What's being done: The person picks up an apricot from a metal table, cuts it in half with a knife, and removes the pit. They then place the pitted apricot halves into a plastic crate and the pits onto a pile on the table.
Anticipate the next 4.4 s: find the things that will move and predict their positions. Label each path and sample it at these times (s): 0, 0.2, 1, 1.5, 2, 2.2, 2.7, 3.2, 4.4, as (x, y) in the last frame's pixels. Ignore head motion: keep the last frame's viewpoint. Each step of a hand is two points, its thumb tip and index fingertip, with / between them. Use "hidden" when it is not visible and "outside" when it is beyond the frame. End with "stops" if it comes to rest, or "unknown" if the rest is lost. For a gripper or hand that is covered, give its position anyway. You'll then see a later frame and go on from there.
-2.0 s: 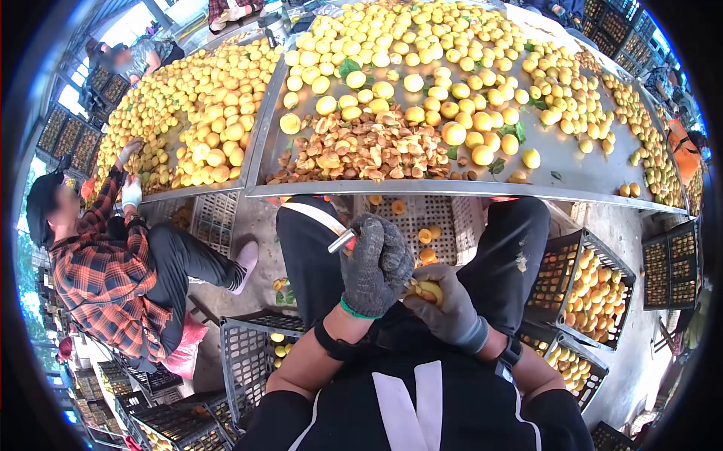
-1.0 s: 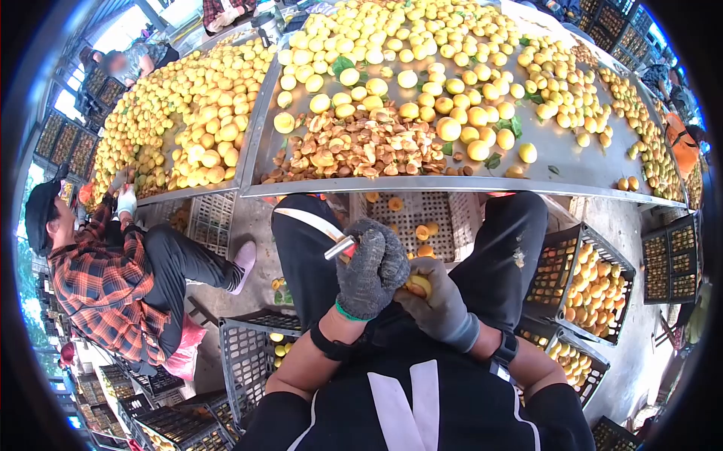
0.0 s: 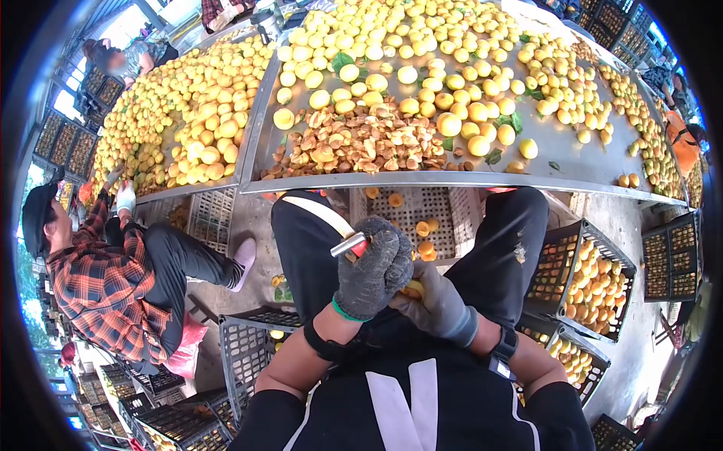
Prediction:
curved knife with red handle: (351, 240) (354, 227) (360, 201) (309, 197) (321, 199) (332, 199) (383, 215) (406, 226) (404, 257)
apricot half: (412, 290) (409, 297) (424, 270) (418, 205) (407, 190) (419, 213) hidden hidden hidden
yellow apricot: (448, 124) (448, 124) (448, 124) (448, 124) (448, 124) (448, 124) (444, 122) (426, 231) (426, 250)
left hand: (388, 235)/(391, 238) (387, 226)/(390, 233) (388, 192)/(401, 212) (328, 193)/(339, 203) (336, 195)/(347, 204) (348, 200)/(356, 208) (400, 222)/(398, 229) (406, 231)/(399, 220) (405, 272)/(397, 248)
right hand: (389, 301)/(405, 270) (398, 296)/(400, 287) (402, 288)/(419, 253) (418, 203)/(411, 188) (404, 177)/(398, 176) (420, 221)/(422, 214) (450, 130)/(441, 110) (425, 211)/(413, 209) (443, 235)/(422, 231)

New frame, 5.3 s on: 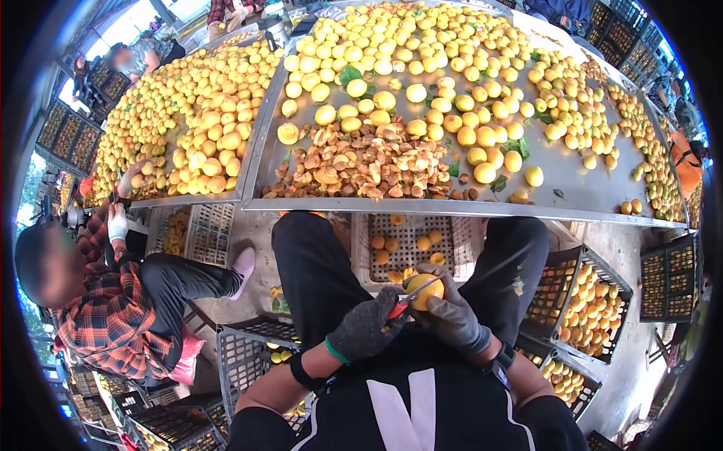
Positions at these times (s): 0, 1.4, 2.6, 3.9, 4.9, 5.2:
curved knife with red handle: (403, 301) (407, 300) (414, 302) (411, 299) (414, 284) (408, 287)
yellow apricot: (425, 291) (431, 296) (459, 280) (442, 288) (439, 264) (433, 265)
left hand: (400, 319)/(396, 296) (409, 323)/(403, 291) (419, 316)/(415, 292) (414, 311)/(413, 285) (420, 293)/(410, 273) (409, 293)/(403, 271)
right hand: (431, 298)/(422, 273) (426, 315)/(427, 273) (460, 304)/(458, 256) (426, 318)/(444, 268) (449, 269)/(430, 248) (442, 274)/(433, 243)

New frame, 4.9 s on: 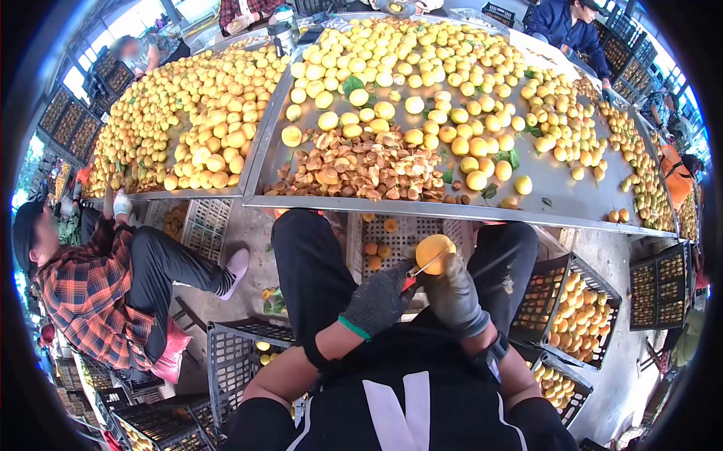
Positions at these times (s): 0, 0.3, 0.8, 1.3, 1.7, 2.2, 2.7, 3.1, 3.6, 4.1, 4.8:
curved knife with red handle: (410, 277) (404, 281) (404, 280) (388, 264) (424, 297) (417, 299) (428, 305) (388, 224) (388, 231) (362, 232) (346, 236)
yellow apricot: (435, 255) (429, 255) (426, 258) (432, 266) (420, 298) (428, 284) (432, 281) (435, 257) (421, 263) (434, 261) (403, 304)
apricot half: hidden hidden hidden hidden hidden hidden hidden (414, 258) (406, 259) (410, 276) hidden
left hand: (416, 286)/(406, 267) (404, 287)/(399, 266) (404, 288)/(399, 269) (399, 280)/(390, 251) (416, 318)/(429, 274) (425, 308)/(426, 269) (433, 307)/(442, 281) (411, 237)/(414, 238) (405, 239)/(411, 239) (386, 239)/(394, 234) (384, 240)/(395, 237)
right hand: (445, 258)/(426, 241) (438, 262)/(429, 236) (431, 265)/(417, 249) (454, 244)/(427, 254) (403, 309)/(399, 275) (400, 291)/(418, 263) (413, 294)/(427, 256) (433, 246)/(436, 237) (421, 255)/(404, 248) (440, 244)/(423, 249) (401, 281)/(383, 289)

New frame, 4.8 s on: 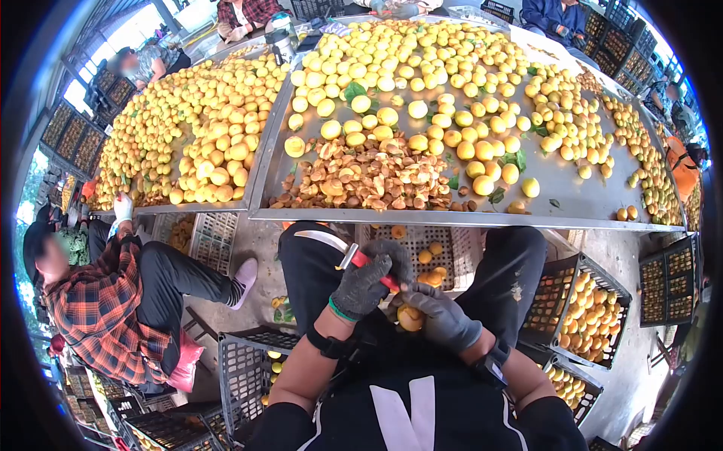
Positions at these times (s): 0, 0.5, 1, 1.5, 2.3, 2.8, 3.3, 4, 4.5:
curved knife with red handle: (351, 254) (357, 244) (353, 261) (361, 263) (359, 259) (365, 247) (367, 243) (280, 241) (276, 243)
yellow apricot: (410, 317) (408, 315) (417, 311) (413, 316) (419, 323) (420, 313) (423, 302) (431, 244) (408, 267)
left hand: (389, 257)/(400, 252) (384, 244)/(398, 228) (385, 259)/(394, 263) (390, 264)/(400, 266) (387, 247)/(393, 254) (391, 235)/(397, 247) (393, 227)/(399, 240) (286, 227)/(296, 230) (282, 234)/(290, 242)
right hand: (408, 295)/(390, 303) (414, 300)/(398, 296) (411, 317)/(406, 297) (406, 321)/(408, 299) (401, 332)/(410, 317) (410, 324)/(415, 307) (414, 304)/(417, 287) (431, 237)/(422, 231) (417, 263)/(414, 254)

